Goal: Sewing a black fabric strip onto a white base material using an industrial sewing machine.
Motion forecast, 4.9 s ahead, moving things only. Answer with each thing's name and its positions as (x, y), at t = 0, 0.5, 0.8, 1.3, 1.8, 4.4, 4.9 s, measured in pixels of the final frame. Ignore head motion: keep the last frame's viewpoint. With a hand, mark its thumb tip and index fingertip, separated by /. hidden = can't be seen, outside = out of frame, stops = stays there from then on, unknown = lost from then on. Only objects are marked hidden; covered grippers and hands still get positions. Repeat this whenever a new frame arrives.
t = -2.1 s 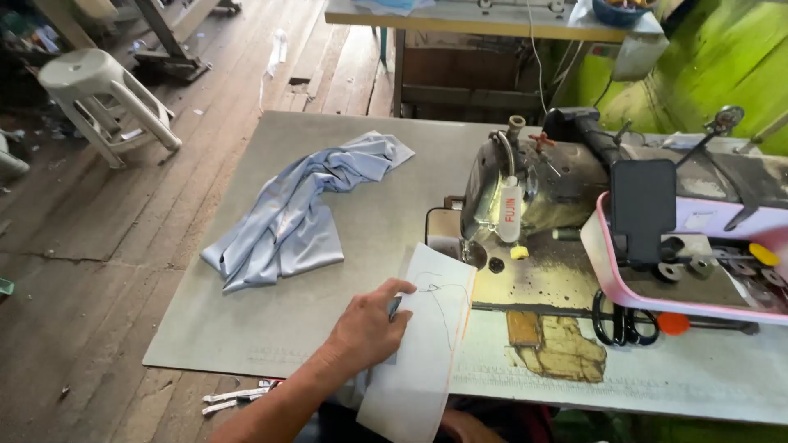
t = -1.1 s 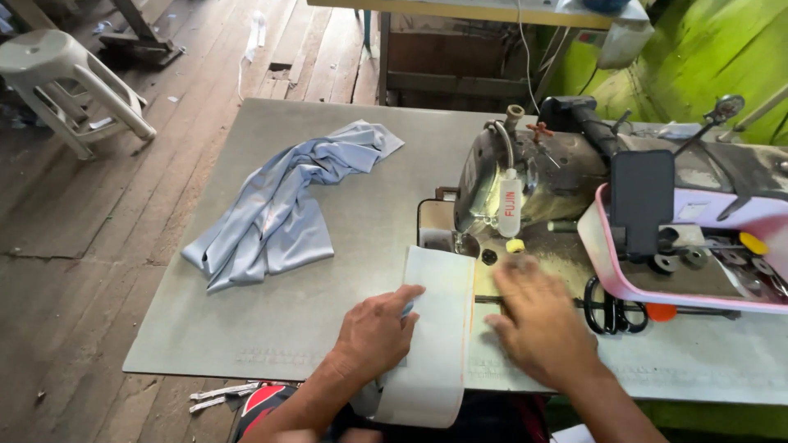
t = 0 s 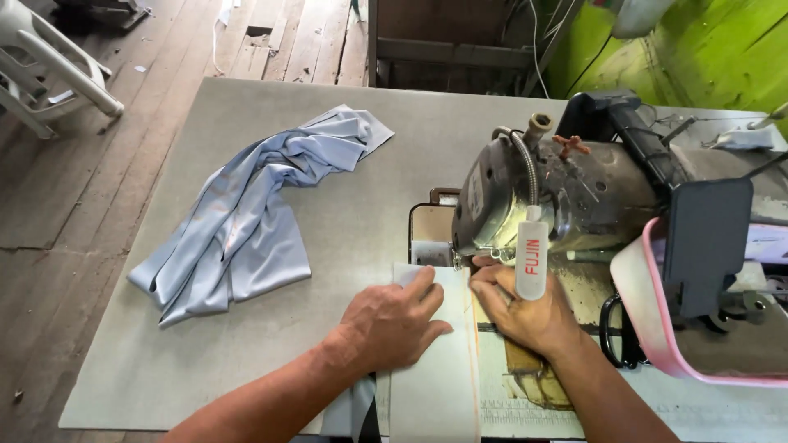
white base material strip: (436, 359) (441, 357) (433, 351) (427, 373) outside hidden hidden
black fabric strip with light blue reverse: (352, 409) (359, 394) (355, 392) (336, 386) outside (431, 375) (425, 376)
left hand: (453, 330)/(429, 302) (455, 307)/(459, 271) (445, 298)/(446, 266) (381, 287)/(405, 269) (390, 387)/(401, 345) (437, 270)/(433, 270) (436, 275)/(433, 269)
right hand: (475, 285)/(474, 284) (470, 303)/(476, 300) (488, 282)/(499, 282) (481, 359)/(470, 336) outside unknown

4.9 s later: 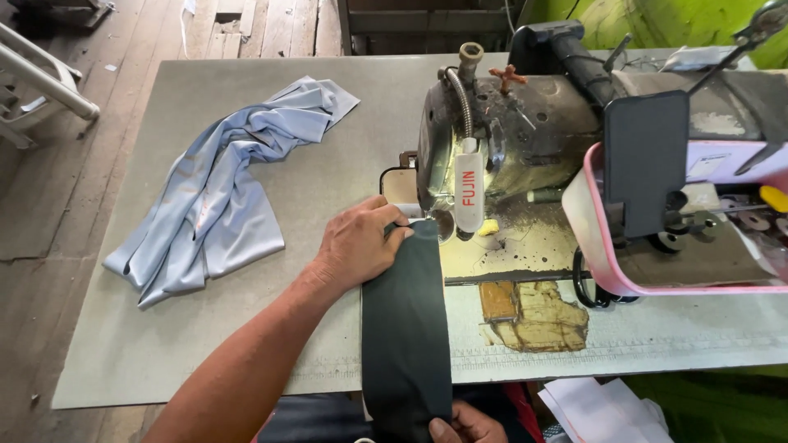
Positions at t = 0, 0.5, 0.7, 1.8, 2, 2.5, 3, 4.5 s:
left hand: (407, 231)/(404, 226) (404, 229)/(402, 229) (402, 233)/(401, 230) (428, 277)/(427, 259) (387, 234)/(387, 222) (398, 241)/(387, 226) (411, 243)/(399, 239) (425, 291)/(426, 253)
right hand: (430, 421)/(426, 421) (476, 355)/(464, 334) (439, 276)/(433, 256) (438, 285)/(433, 261) (436, 284)/(435, 255) (439, 288)/(435, 257) (436, 291)/(432, 264) (432, 294)/(430, 256)

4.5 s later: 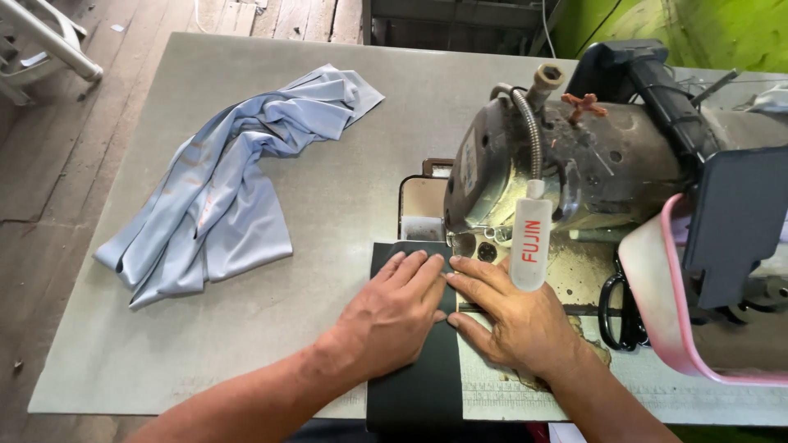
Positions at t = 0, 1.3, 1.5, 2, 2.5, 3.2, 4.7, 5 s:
black fabric strip with light blue reverse: (416, 357) (409, 353) (408, 353) (405, 352) (405, 346) (403, 317) (405, 378) (403, 388)
left hand: (441, 312)/(446, 271) (435, 305)/(441, 262) (433, 304)/(440, 262) (436, 303)/(439, 265) (435, 298)/(438, 260) (443, 390)/(439, 329) (437, 375)/(444, 329) (427, 371)/(440, 327)
right hand: (449, 316)/(450, 275) (473, 233)/(501, 246) (495, 237)/(514, 246) (495, 258)/(511, 264) (475, 226)/(493, 233) (478, 365)/(476, 353) outside outside

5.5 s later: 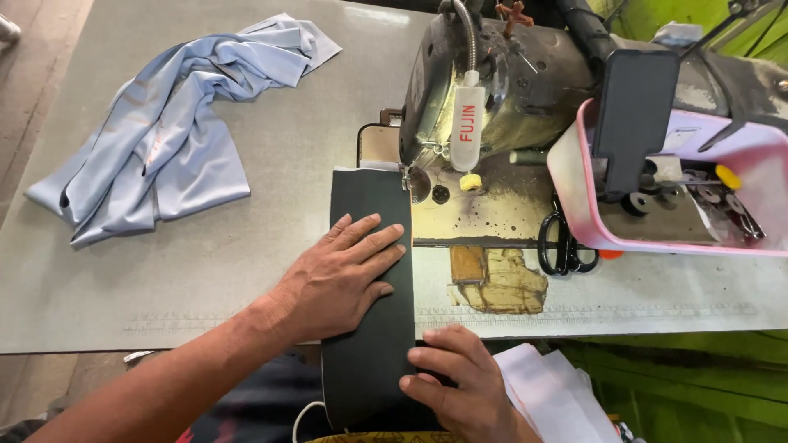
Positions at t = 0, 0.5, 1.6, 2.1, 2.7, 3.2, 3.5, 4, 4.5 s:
black fabric strip with light blue reverse: (372, 302) (371, 305) (384, 300) (385, 288) (388, 277) (389, 265) (382, 253) (373, 251) (339, 256)
black scissors: (564, 246) (564, 246) (564, 246) (564, 246) (564, 246) (564, 246) (564, 246) (559, 255) (553, 264)
left hand: (387, 287)/(401, 249) (387, 293)/(400, 250) (395, 280)/(409, 239) (396, 261)/(408, 221) (398, 246)/(408, 203) (399, 233)/(408, 192) (370, 154)/(375, 129) (400, 124)/(405, 122) (471, 157)/(469, 153)
right hand: (420, 384)/(401, 380) (417, 382)/(407, 391) (425, 359)/(414, 367) (422, 334)/(412, 344) (423, 313)/(415, 323) (424, 305)/(413, 311) (433, 302)/(406, 303) (496, 213)/(497, 177) (572, 241)/(574, 241)

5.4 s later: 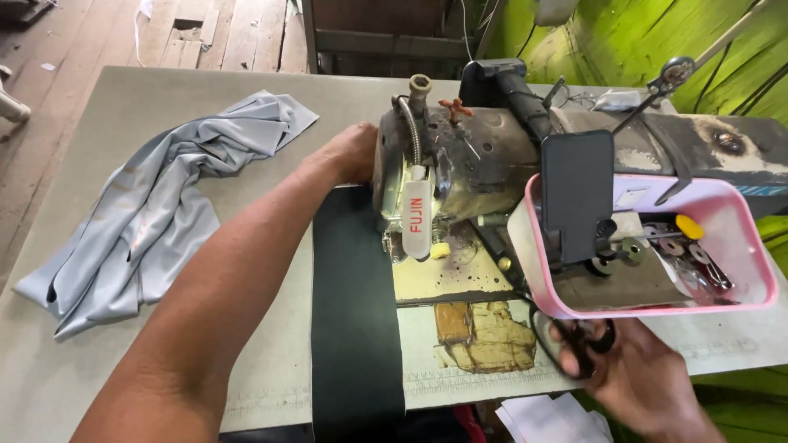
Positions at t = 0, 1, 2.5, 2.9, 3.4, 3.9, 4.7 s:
black fabric strip with light blue reverse: (355, 314) (333, 327) (353, 321) (351, 348) (353, 316) (351, 316) (354, 308)
black scissors: (552, 317) (481, 284) (544, 303) stops
pile of light blue fabric: (160, 207) (160, 207) (139, 211) (134, 228) stops
left hand: (389, 158)/(381, 165) (438, 182)/(436, 183) (274, 195)/(266, 153) (351, 342)/(367, 297) (365, 371)/(375, 317) (375, 361)/(378, 301) (376, 336)/(380, 280)
right hand: (614, 311)/(590, 327) (458, 297)/(461, 310) outside outside (386, 435)/(396, 439) (381, 440)/(384, 402) (373, 420)/(380, 368)

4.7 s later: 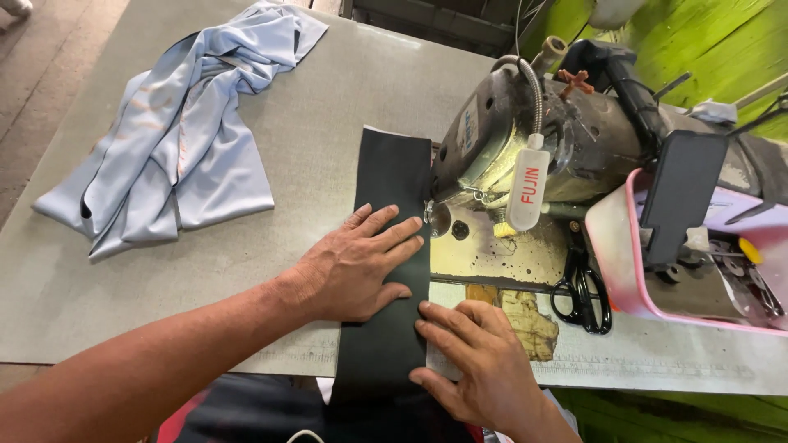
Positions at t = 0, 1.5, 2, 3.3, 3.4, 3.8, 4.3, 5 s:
black fabric strip with light blue reverse: (388, 265) (380, 251) (387, 249) (384, 226) (382, 231) (387, 223) (381, 226) (384, 240)
left hand: (407, 295)/(420, 241) (389, 398)/(397, 352) (402, 329)/(417, 291) (402, 249)/(418, 206) (410, 200)/(415, 171) (430, 88)/(425, 59) (406, 198)/(414, 164) (377, 353)/(392, 315)
right hand: (407, 374)/(417, 326) (426, 442)/(428, 432) (404, 418)/(413, 366) (398, 326)/(412, 271) (400, 320)/(413, 267) (398, 308)/(409, 256) (458, 389)/(441, 353) (392, 411)/(398, 406)

